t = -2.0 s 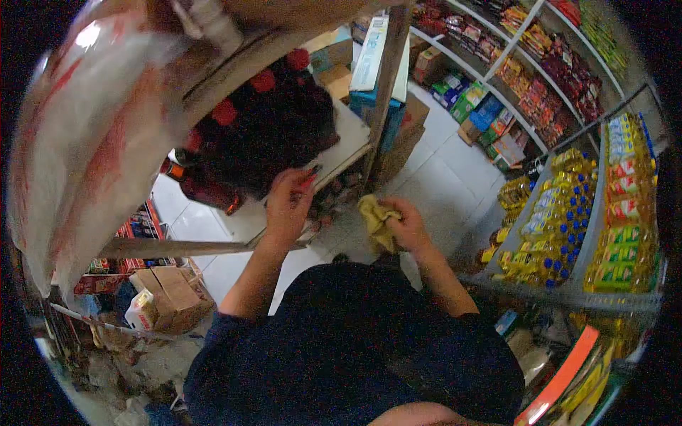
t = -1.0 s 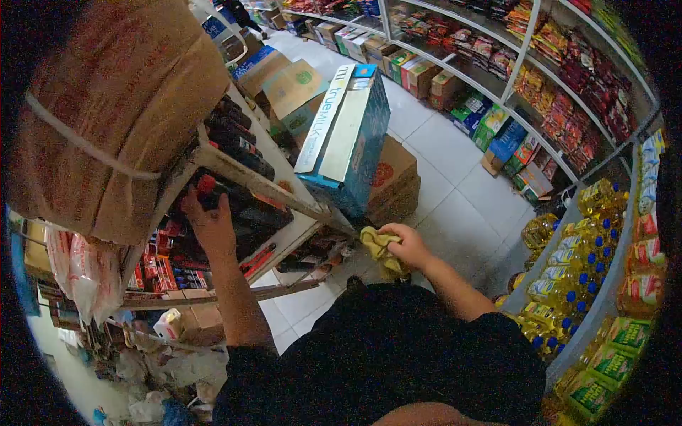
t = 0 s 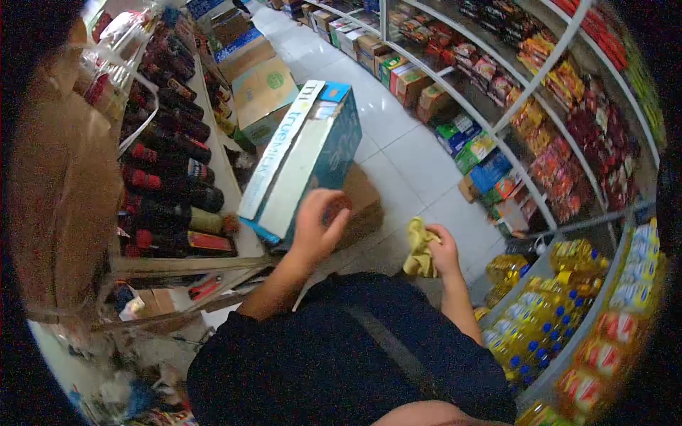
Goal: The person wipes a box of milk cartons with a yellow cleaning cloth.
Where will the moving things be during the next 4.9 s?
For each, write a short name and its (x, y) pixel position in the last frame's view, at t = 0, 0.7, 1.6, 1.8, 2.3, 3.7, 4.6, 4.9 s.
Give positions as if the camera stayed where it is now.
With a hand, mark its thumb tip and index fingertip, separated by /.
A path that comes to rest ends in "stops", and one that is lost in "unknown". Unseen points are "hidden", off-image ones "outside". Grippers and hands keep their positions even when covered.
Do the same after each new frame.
yellow cleaning cloth: (420, 248) (293, 148) (284, 154) (284, 149) (285, 138) (283, 145) stops
left hand: (346, 212)/(341, 196) (279, 194)/(257, 192) (269, 205)/(260, 202) (272, 204)/(262, 199) (264, 196)/(257, 197) (513, 91)/(455, 78) outside outside
right hand: (429, 243)/(425, 228) (305, 149)/(292, 136) (250, 195)/(255, 189) (274, 134)/(277, 129) (258, 182)/(260, 171) (287, 177)/(266, 157) stops

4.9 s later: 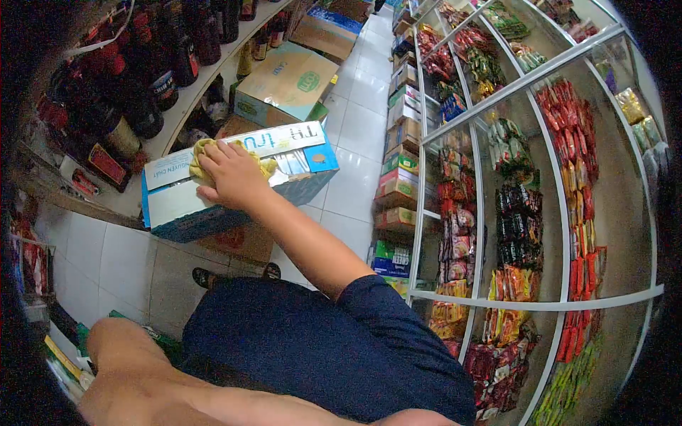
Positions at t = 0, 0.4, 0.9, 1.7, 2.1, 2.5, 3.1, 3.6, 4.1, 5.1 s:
yellow cleaning cloth: (226, 160) (227, 160) (222, 162) (219, 165) (219, 165) (220, 163) (224, 160) (242, 137) (314, 132) (235, 150)
left hand: (539, 383)/(482, 322) outside/(414, 388) outside/(372, 366) outside/(365, 425) outside outside/(337, 425) (183, 170)/(174, 167) (198, 182)/(178, 157) (197, 177)/(177, 163) (196, 178)/(179, 156)
right hand: (201, 192)/(202, 155) (201, 190)/(202, 156) (201, 191)/(202, 156) (200, 191)/(201, 158) (200, 191)/(202, 158) (201, 189)/(203, 157) (202, 191)/(203, 158) (217, 147)/(221, 130) (263, 125)/(273, 128) (189, 163)/(186, 151)

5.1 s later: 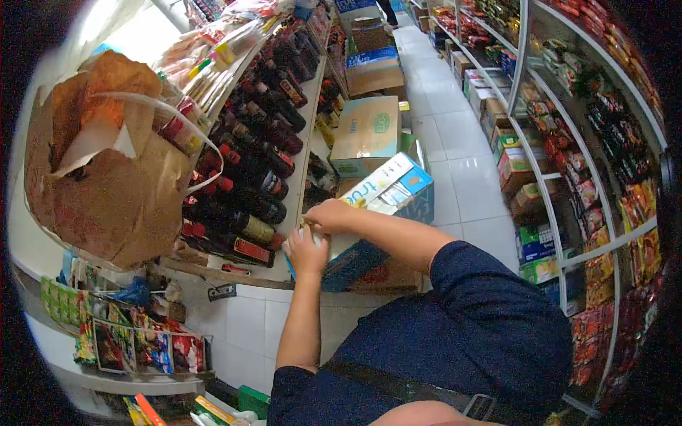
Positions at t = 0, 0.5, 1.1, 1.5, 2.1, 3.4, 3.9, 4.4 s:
blue and white TH true milk box: (364, 218) (361, 228) (363, 222) (368, 222) (361, 224) (382, 216) (374, 220) (374, 215)
yellow cleaning cloth: (346, 204) (405, 165) (434, 199) (423, 170) (433, 213) (365, 269) (333, 232) (351, 232)
right hand: (316, 227)/(310, 220) (365, 178)/(373, 175) (435, 193)/(425, 193) (425, 162)/(414, 162) (427, 213)/(431, 211) (366, 257)/(351, 250) (331, 249)/(330, 232) (325, 255)/(319, 240)

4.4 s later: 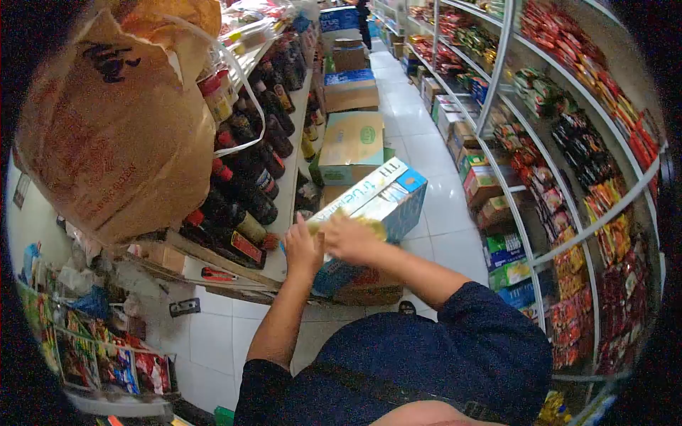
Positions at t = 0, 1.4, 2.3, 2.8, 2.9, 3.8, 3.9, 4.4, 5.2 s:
blue and white TH true milk box: (364, 218) (377, 242) (377, 263) (382, 262) (382, 261) (382, 263) (381, 260) (380, 264) (356, 229)
yellow cleaning cloth: (357, 226) (379, 201) (415, 208) (312, 282) (325, 273) (348, 255) (374, 233) (446, 208) (399, 168)
left hand: (324, 230)/(299, 215) (354, 269)/(320, 258) (305, 306)/(318, 299) (309, 311)/(322, 300) (310, 314)/(324, 303) (321, 324)/(328, 321) (327, 316)/(330, 315) (319, 301)/(324, 301) (289, 265)/(302, 265)
right hand: (331, 249)/(323, 235) (378, 205)/(390, 205) (400, 216)/(400, 207) (321, 294)/(306, 288) (335, 283)/(319, 276) (357, 272)/(336, 263) (385, 246)/(370, 235) (451, 196)/(439, 202) (387, 156)/(390, 156)

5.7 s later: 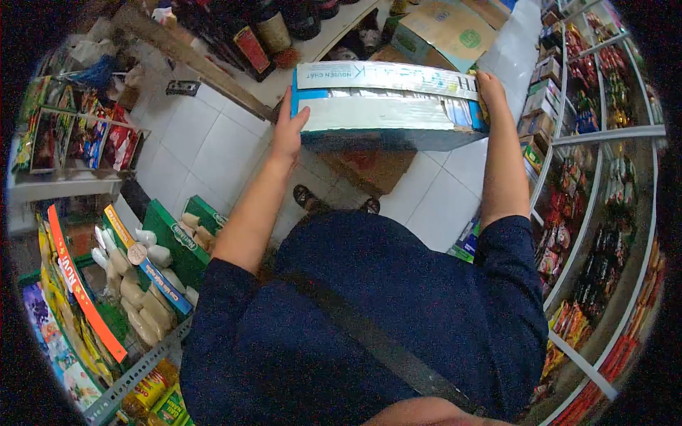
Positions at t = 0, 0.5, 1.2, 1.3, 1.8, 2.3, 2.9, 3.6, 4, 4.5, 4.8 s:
blue and white TH true milk box: (388, 106) (387, 103) (348, 109) (347, 111) (335, 120) (334, 116) (335, 115) (339, 115) (369, 110) (398, 111) (401, 110)
yellow cleaning cloth: (482, 101) (473, 77) (363, 46) (329, 54) (316, 65) (319, 66) (301, 77) (310, 76) (317, 70) (334, 68) (338, 66)
left hand: (308, 108)/(293, 87) (289, 101)/(293, 87) (322, 153)/(289, 115) (326, 149)/(296, 113) (309, 155)/(285, 133) (323, 167)/(296, 140) (314, 143)/(306, 140) (305, 145)/(288, 125) (308, 147)/(290, 128) (288, 126)/(292, 107) (288, 126)/(290, 114)
right hand: (477, 71)/(475, 76) (477, 70)/(474, 74) (366, 44)/(366, 39) (332, 55)/(339, 50) (311, 73)/(321, 60) (317, 79)/(324, 63) (309, 116)/(297, 69) (310, 112)/(307, 63) (321, 92)/(322, 71) (319, 101)/(327, 75) (322, 105)/(330, 76)

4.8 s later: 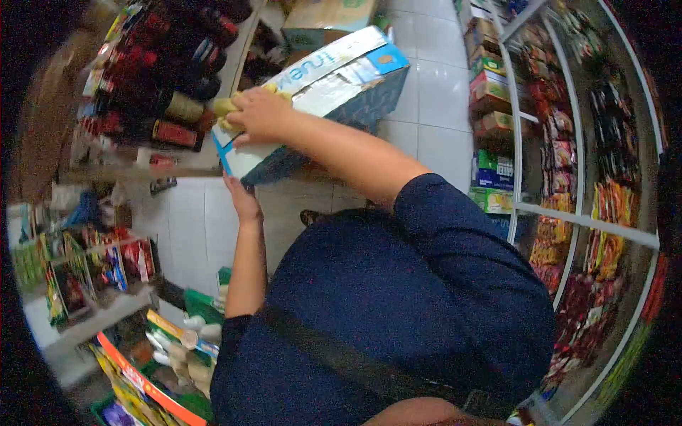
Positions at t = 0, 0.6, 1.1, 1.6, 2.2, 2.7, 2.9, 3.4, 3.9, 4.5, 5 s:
blue and white TH true milk box: (311, 104) (272, 140) (257, 156) (259, 155) (252, 155) (256, 138) (264, 132) (284, 117) (295, 107) (303, 99) (306, 101)
yellow cleaning cloth: (232, 106) (221, 122) (223, 119) (224, 116) (223, 115) (225, 115) (222, 117) (227, 113) (235, 101) (249, 122) (270, 95)
left hand: (228, 176)/(229, 164) (250, 202)/(236, 191) (274, 225)/(245, 199) (278, 223)/(248, 196) (274, 200)/(245, 179) (271, 186)/(241, 173) (271, 186)/(242, 170) (231, 164)/(250, 164) (209, 139)/(248, 132) (220, 141)/(243, 140) (221, 139)/(242, 141)
right hand: (239, 145)/(233, 117) (234, 145)/(225, 118) (238, 138)/(226, 115) (241, 136)/(229, 113) (237, 135)/(225, 112) (232, 136)/(224, 106) (226, 137)/(220, 108) (228, 134)/(230, 107) (229, 131)/(235, 105) (244, 154)/(238, 144) (295, 104)/(281, 100)

